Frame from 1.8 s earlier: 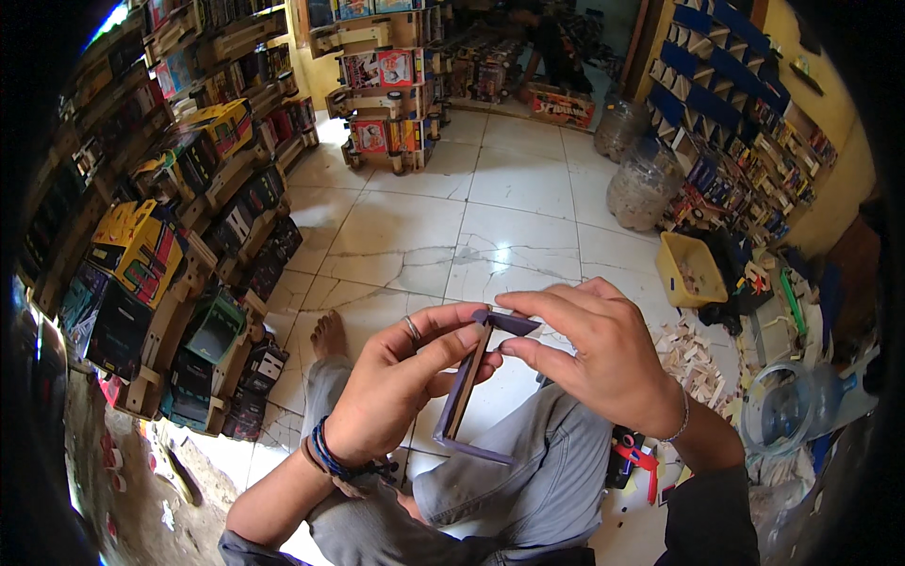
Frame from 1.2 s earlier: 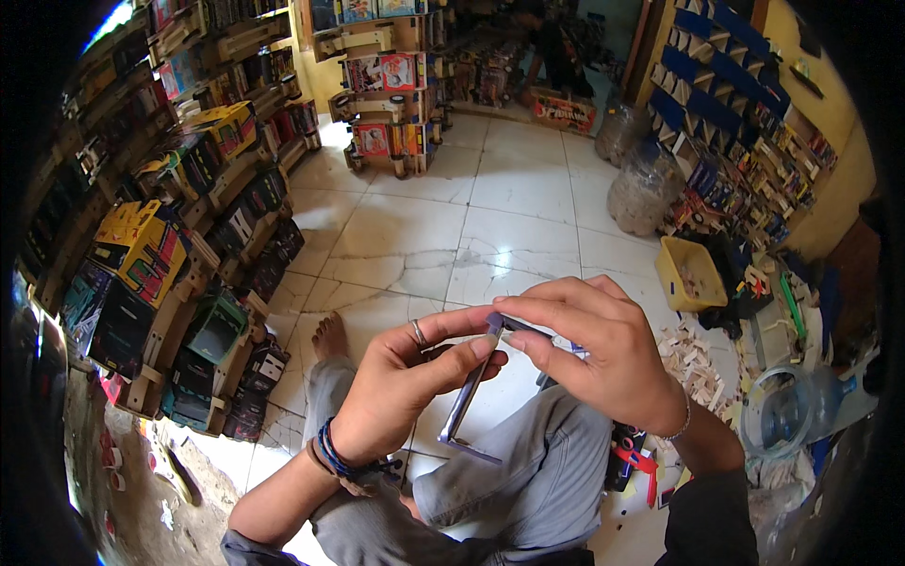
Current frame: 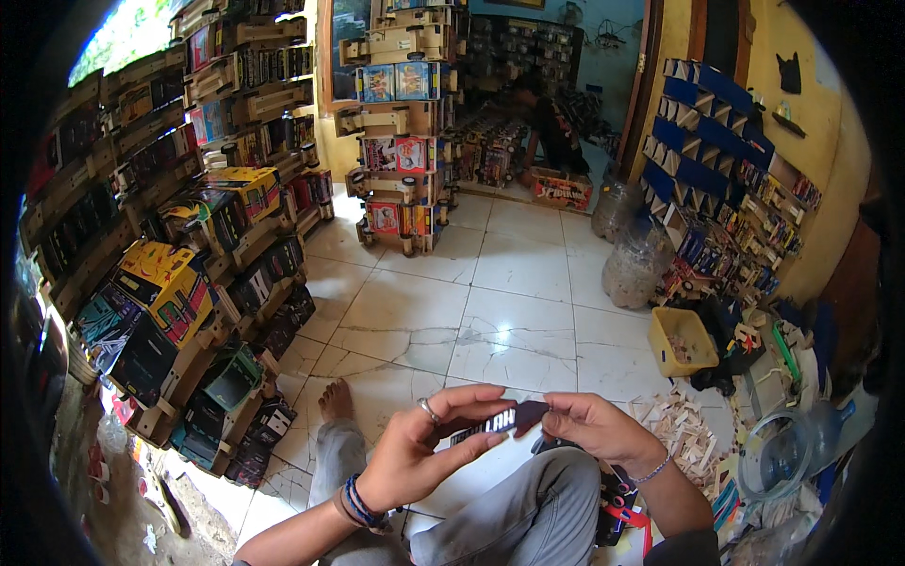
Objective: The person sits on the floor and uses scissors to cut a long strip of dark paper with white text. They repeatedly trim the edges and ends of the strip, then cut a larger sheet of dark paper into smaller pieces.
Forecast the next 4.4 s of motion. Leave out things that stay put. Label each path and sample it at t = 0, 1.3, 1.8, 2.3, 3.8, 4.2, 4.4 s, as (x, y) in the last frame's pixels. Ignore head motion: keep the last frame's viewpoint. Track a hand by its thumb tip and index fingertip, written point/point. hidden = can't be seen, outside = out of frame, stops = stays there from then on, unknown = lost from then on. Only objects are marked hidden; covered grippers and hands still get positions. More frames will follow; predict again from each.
U-shaped piece with dark BISMILLAH strip: (484, 427) (503, 379) (507, 379) (496, 371) (496, 380) (508, 387) (499, 385)
left hand: (495, 444)/(497, 391) (491, 445)/(488, 431) (496, 445)/(497, 433) (490, 416)/(489, 420) (489, 457)/(500, 441) (485, 452)/(503, 435) (474, 452)/(492, 437)
right hand: (539, 420)/(515, 421) (508, 459)/(518, 439) (509, 466)/(527, 444) (538, 431)/(529, 416) (515, 456)/(529, 427) (513, 444)/(513, 434) (535, 451)/(532, 436)

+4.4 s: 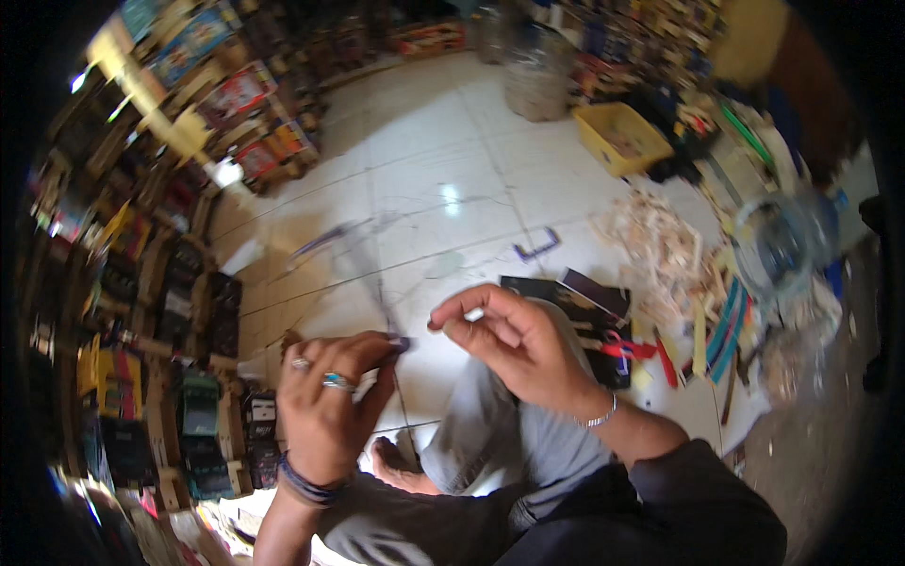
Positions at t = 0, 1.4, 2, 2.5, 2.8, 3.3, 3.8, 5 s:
U-shaped piece with dark BISMILLAH strip: (368, 279) (447, 353) (438, 362) (443, 370) (445, 371) (445, 368) (440, 363) (429, 373)
black-handled scissors: (601, 337) (544, 316) (473, 352) (471, 357) (473, 355) (479, 352) (583, 246) (609, 338)
left hand: (384, 368)/(382, 348) (371, 344)/(394, 331) (377, 348)/(408, 340) (385, 353)/(416, 344) (383, 350)/(415, 341) (385, 351)/(411, 343) (369, 345)/(404, 334) (349, 336)/(379, 329)
right hand: (453, 337)/(444, 319) (571, 346)/(544, 343) (504, 389)/(520, 337) (503, 392)/(521, 342) (507, 389)/(522, 343) (513, 379)/(527, 343) (584, 276)/(603, 262) (434, 374)/(427, 373)

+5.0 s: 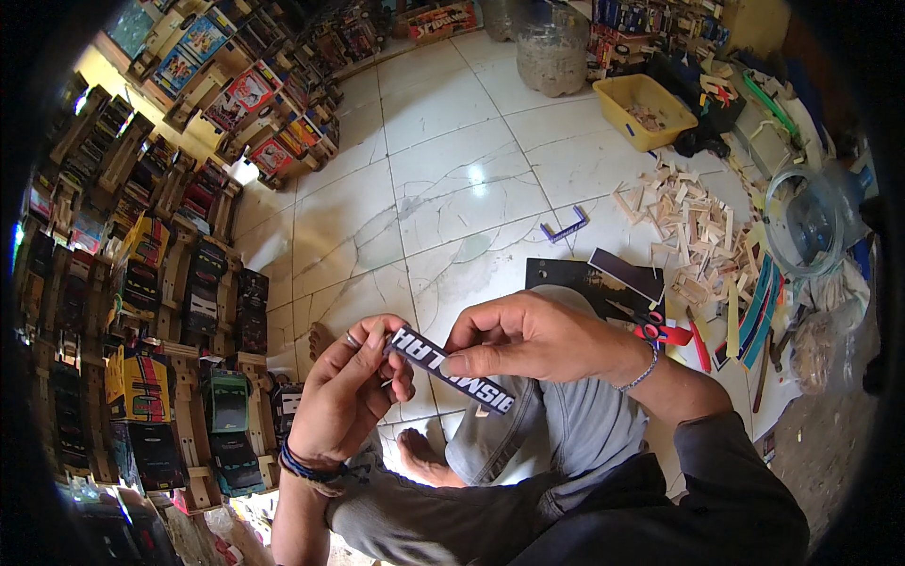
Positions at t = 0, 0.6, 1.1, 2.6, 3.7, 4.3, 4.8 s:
U-shaped piece with dark BISMILLAH strip: (450, 369) (446, 369) (414, 342) (388, 307) (392, 317) (395, 330) (393, 333)
left hand: (365, 334)/(397, 325) (379, 313)/(423, 306) (359, 319)/(381, 304) (343, 318)/(350, 314) (343, 315)/(355, 313) (352, 319)/(356, 316) (348, 321)/(351, 316)
right hand: (454, 371)/(448, 369) (445, 362)/(437, 366) (415, 330)/(400, 356) (425, 321)/(408, 327) (424, 347)/(413, 352) (421, 365)/(408, 366) (422, 368)/(408, 367)

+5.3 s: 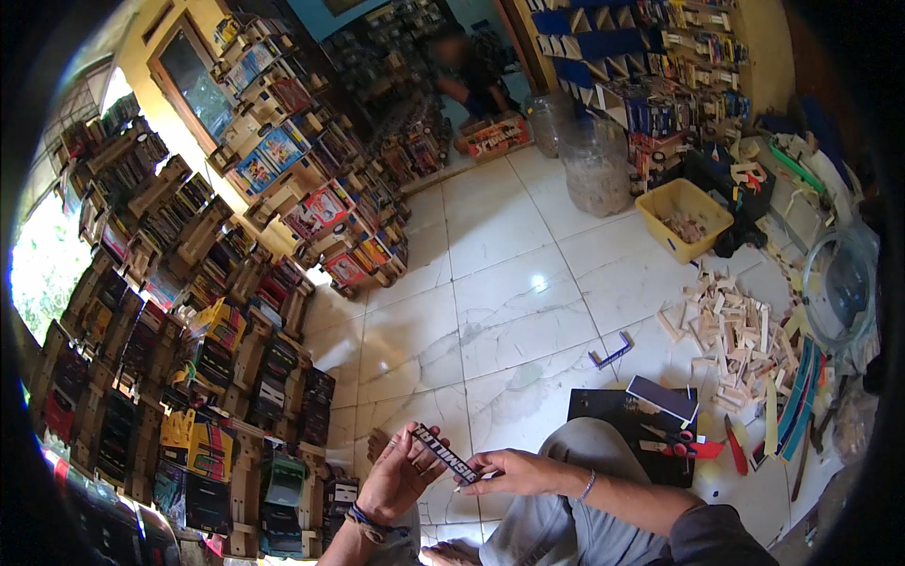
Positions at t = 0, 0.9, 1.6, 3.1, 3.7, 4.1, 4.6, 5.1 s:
U-shaped piece with dark BISMILLAH strip: (444, 454) (449, 459) (470, 463) (606, 409) (606, 409) hidden hidden hidden
black-handled scissors: (672, 440) (672, 440) (672, 440) (695, 337) (653, 339) (554, 286) (502, 437) (494, 470)
dark paper sheet with white edge: (662, 398) (662, 398) (662, 398) (662, 398) (668, 384) (536, 369) (419, 387) (446, 437)
left hand: (403, 437)/(414, 426) (415, 434)/(428, 418) (464, 464)/(445, 412) (577, 394)/(575, 383) (381, 522)/(373, 502) (469, 432)/(454, 376) (409, 404)/(413, 378) (447, 448)/(453, 418)
right hand: (466, 493)/(456, 484) (473, 503)/(460, 494) (471, 505)/(463, 492) (695, 348)/(685, 346) (645, 358)/(657, 337) (530, 317)/(537, 303) (502, 465)/(513, 430) (506, 503)/(512, 485)

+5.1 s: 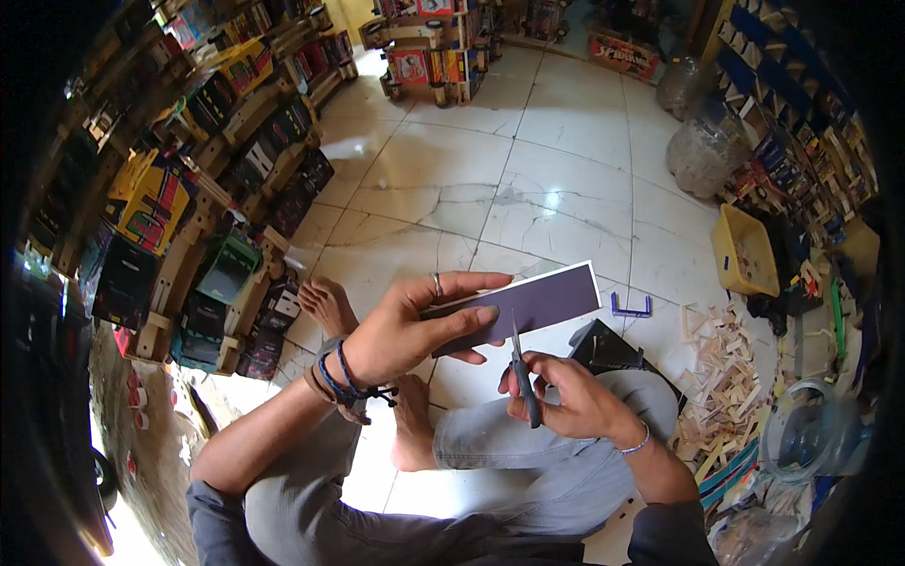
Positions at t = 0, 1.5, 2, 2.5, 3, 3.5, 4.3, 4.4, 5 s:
black-handled scissors: (520, 371) (524, 374) (525, 375) (523, 370) (520, 365) (521, 364) (541, 338) (533, 342) (674, 377)
dark paper sheet with white edge: (512, 307) (514, 309) (509, 313) (507, 311) (503, 309) (490, 321) (478, 318) (479, 318) (484, 356)
left hand: (489, 317)/(504, 281) (493, 339)/(509, 286) (489, 340)/(507, 289) (487, 340)/(503, 285) (488, 343)/(504, 285) (492, 348)/(505, 282) (483, 319)/(488, 292) (483, 319)/(486, 289) (486, 331)/(490, 289)
right hand: (504, 414)/(512, 393) (503, 415)/(521, 384) (503, 418)/(524, 389) (504, 413)/(525, 395) (505, 406)/(521, 400) (506, 402)/(523, 399) (516, 376)/(546, 342) (512, 380)/(542, 345) (666, 383)/(684, 385)

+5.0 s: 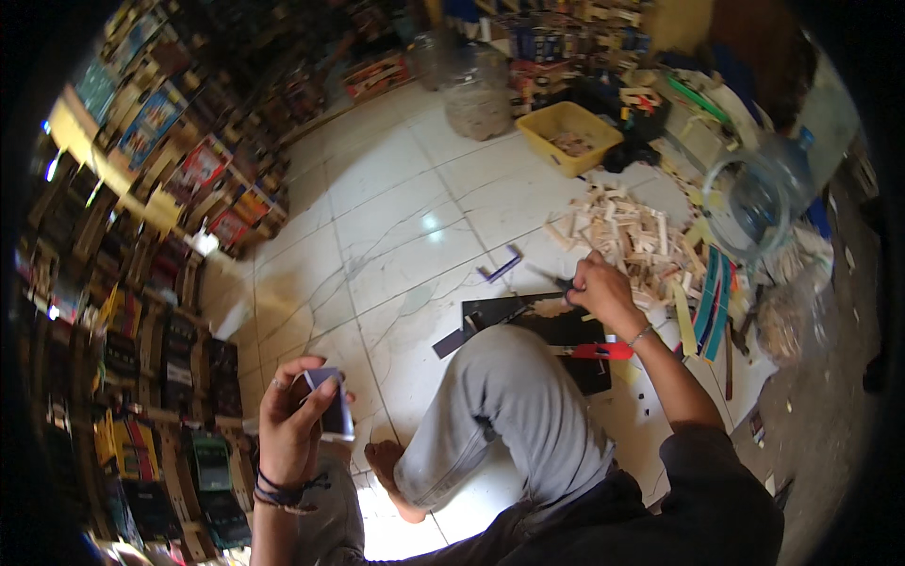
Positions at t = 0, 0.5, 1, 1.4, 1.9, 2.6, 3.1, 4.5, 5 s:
black-handled scissors: (564, 286) (573, 319) stops
dark paper sheet with white edge: (330, 403) (335, 399) (602, 384) (606, 398) (575, 374) (523, 341) (449, 327) (602, 404) (603, 420)
left hand: (330, 386)/(317, 359) (333, 383)/(343, 366) (615, 449)/(624, 409) (613, 437)/(619, 413) (580, 405)/(588, 386) (541, 358)/(542, 334) (464, 333)/(464, 293) (600, 456)/(612, 425) (602, 459)/(614, 431)
right hand: (565, 296)/(582, 283) (573, 254)/(562, 252) unknown

